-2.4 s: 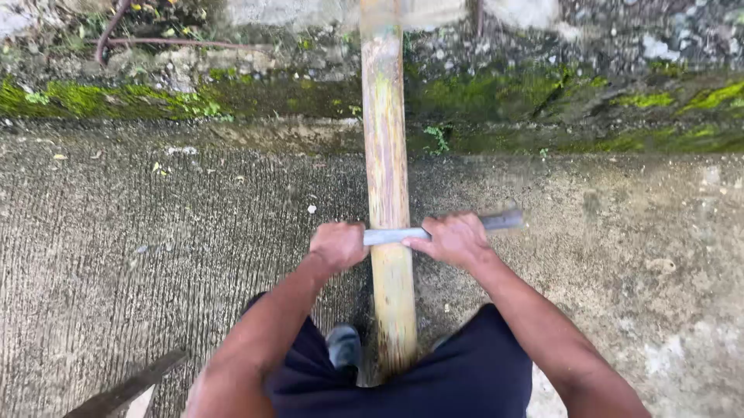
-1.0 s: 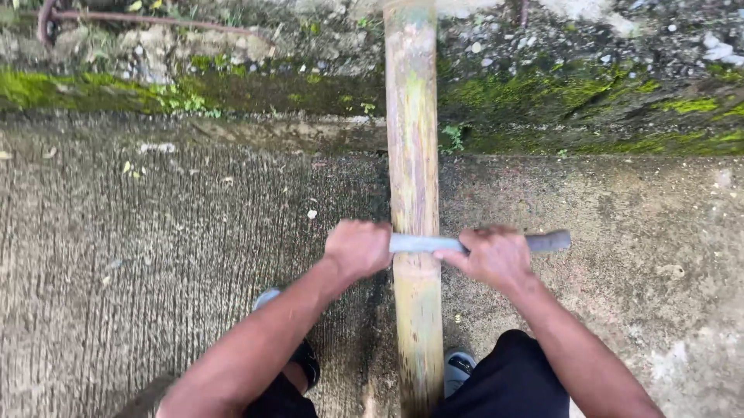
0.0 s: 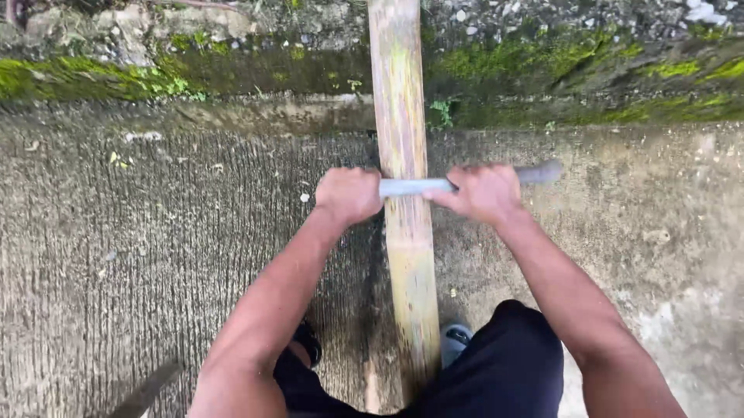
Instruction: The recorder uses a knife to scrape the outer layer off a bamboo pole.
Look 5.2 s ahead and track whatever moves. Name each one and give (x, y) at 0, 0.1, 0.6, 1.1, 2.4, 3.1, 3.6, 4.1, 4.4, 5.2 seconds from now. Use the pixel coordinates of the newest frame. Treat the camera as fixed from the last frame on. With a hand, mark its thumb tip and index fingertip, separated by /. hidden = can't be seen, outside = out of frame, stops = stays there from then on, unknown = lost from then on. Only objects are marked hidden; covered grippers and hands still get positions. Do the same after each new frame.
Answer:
long steel knife: (439, 185) (439, 201) (441, 217) (440, 161) (435, 144) (433, 143) (435, 150) (441, 76) (435, 97) (436, 169)
left hand: (380, 208)/(376, 204) (378, 203)/(371, 205) (383, 221)/(370, 223) (378, 166)/(366, 169) (368, 141)/(353, 144) (361, 139)/(356, 146) (364, 157)/(360, 157) (356, 80)/(352, 85) (359, 101)/(358, 104) (360, 165)/(356, 172)
right hand: (424, 198)/(463, 192) (428, 214)/(466, 210) (430, 227)/(463, 221) (426, 183)/(465, 177) (425, 160)/(465, 151) (429, 158)/(467, 157) (426, 168)/(467, 158) (423, 95)/(466, 86) (422, 104)/(466, 96) (429, 180)/(470, 178)

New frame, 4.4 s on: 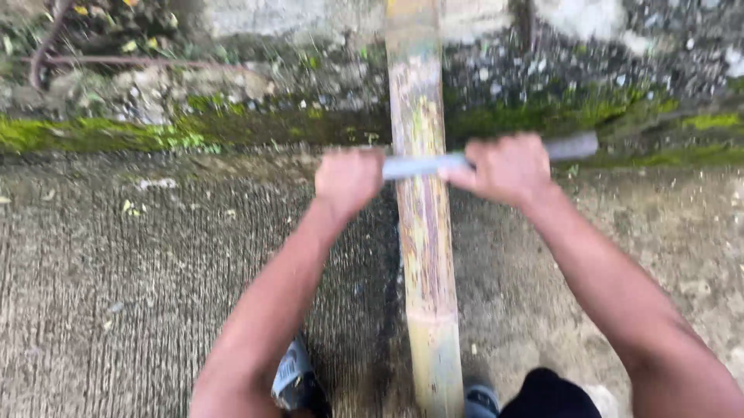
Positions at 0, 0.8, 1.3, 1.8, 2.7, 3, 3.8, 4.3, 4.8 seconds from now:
long steel knife: (456, 161) (457, 239) (463, 116) (460, 148) (459, 138) (460, 175) (457, 224) (460, 130) (465, 293)
left hand: (375, 163)/(373, 166) (375, 232)/(371, 238) (374, 114)/(369, 122) (375, 152)/(370, 153) (416, 146)/(375, 145) (414, 182)/(373, 189) (416, 236)/(379, 238) (421, 138)/(374, 142) (432, 301)/(399, 298)
right hand: (443, 170)/(488, 160) (451, 254)/(494, 247) (452, 131)/(497, 129) (441, 162)/(492, 161) (448, 146)/(482, 146) (453, 177)/(487, 186) (455, 228)/(486, 233) (453, 136)/(484, 142) (465, 298)/(494, 300)

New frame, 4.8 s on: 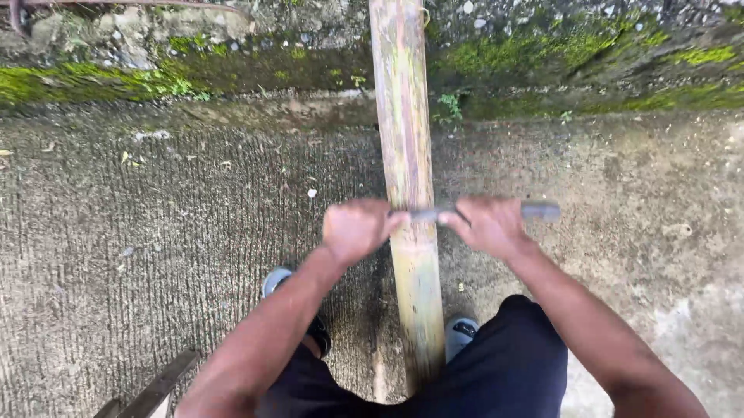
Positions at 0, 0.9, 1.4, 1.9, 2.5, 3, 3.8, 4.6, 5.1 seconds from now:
long steel knife: (441, 214) (433, 94) (431, 196) (435, 118) (429, 76) (440, 244) (424, 50) (435, 252) (434, 172)
left hand: (408, 219)/(378, 222) (397, 94)/(360, 97) (402, 204)/(370, 207) (397, 125)/(361, 129) (395, 82)/(360, 87) (409, 252)/(384, 251) (380, 51)/(353, 48) (395, 254)/(369, 252) (396, 173)/(371, 171)
right hand: (440, 218)/(470, 223) (432, 92)/(466, 106) (432, 200)/(463, 208) (428, 124)/(462, 132) (427, 82)/(459, 98) (440, 250)/(468, 252) (414, 60)/(448, 71) (428, 257)/(456, 262) (429, 179)/(461, 184)

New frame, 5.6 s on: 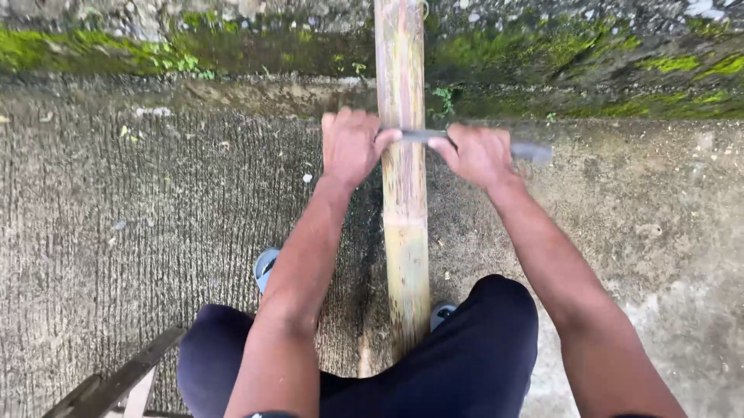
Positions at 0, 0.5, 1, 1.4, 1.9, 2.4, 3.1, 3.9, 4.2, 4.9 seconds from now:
long steel knife: (436, 136) (437, 151) (434, 138) (442, 131) (438, 165) (442, 214) (441, 86) (440, 148) (442, 99) (446, 211)
left hand: (401, 135)/(378, 131) (407, 155)/(385, 155) (398, 137)/(374, 138) (401, 131)/(371, 140) (408, 160)/(382, 161) (411, 218)/(389, 215) (416, 80)/(383, 76) (414, 146)/(387, 143) (412, 100)/(383, 98) (416, 213)/(386, 219)
right hand: (430, 142)/(456, 148) (431, 158)/(457, 163) (427, 147)/(452, 153) (430, 136)/(463, 145) (436, 165)/(465, 173) (440, 220)/(468, 227) (436, 95)/(462, 105) (442, 149)/(464, 158) (437, 108)/(463, 117) (446, 213)/(473, 220)

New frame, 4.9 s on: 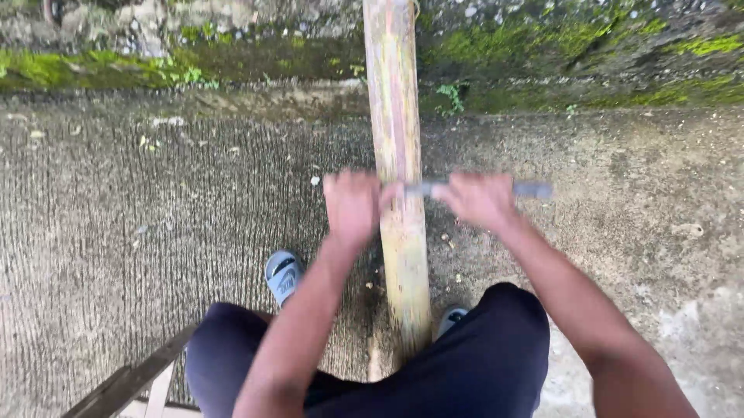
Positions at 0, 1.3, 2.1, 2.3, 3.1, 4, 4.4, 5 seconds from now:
long steel knife: (435, 188) (425, 167) (433, 161) (427, 64) (419, 35) (437, 232) (418, 205) (414, 28)
left hand: (401, 189)/(373, 196) (392, 171)/(370, 170) (394, 158)/(375, 156) (382, 65)/(364, 64) (375, 31)/(352, 29) (388, 243)/(371, 230) (348, 206)/(344, 196) (332, 27)/(330, 27)
right hand: (437, 192)/(466, 199) (423, 173)/(451, 176) (433, 166)/(464, 177) (419, 73)/(450, 79) (415, 48)/(447, 55) (433, 242)/(457, 244) (481, 201)/(486, 193) (481, 27)/(492, 27)

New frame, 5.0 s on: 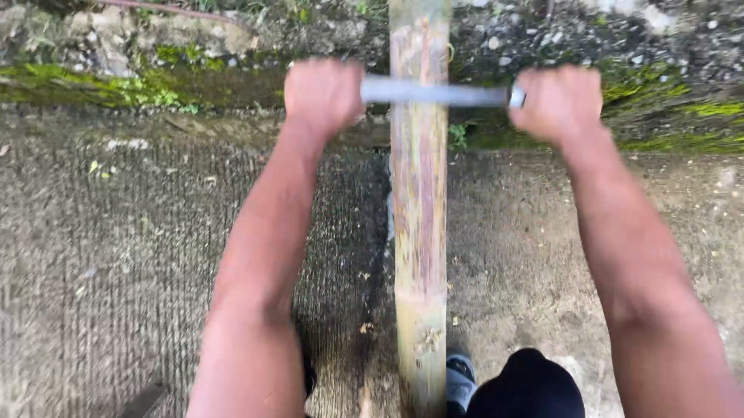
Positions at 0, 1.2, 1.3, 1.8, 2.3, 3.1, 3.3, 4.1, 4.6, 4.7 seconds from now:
long steel knife: (448, 95) (426, 254) (422, 247) (407, 237) (413, 244) (418, 113) (429, 81) (427, 188) (424, 202) (423, 244)
left hand: (353, 86)/(351, 84) (345, 250)/(343, 248) (343, 244)/(342, 240) (358, 236)/(347, 237) (362, 237)/(356, 230) (369, 111)/(356, 118) (376, 77)/(361, 83) (385, 185)/(374, 189) (381, 206)/(370, 211) (381, 248)/(372, 248)
right hand: (521, 100)/(532, 101) (485, 239)/(498, 250) (475, 232)/(492, 245) (473, 219)/(486, 237) (477, 220)/(477, 224) (500, 114)/(507, 127) (502, 97)/(510, 104) (497, 190)/(499, 202) (494, 200)/(500, 210) (495, 243)/(498, 248)

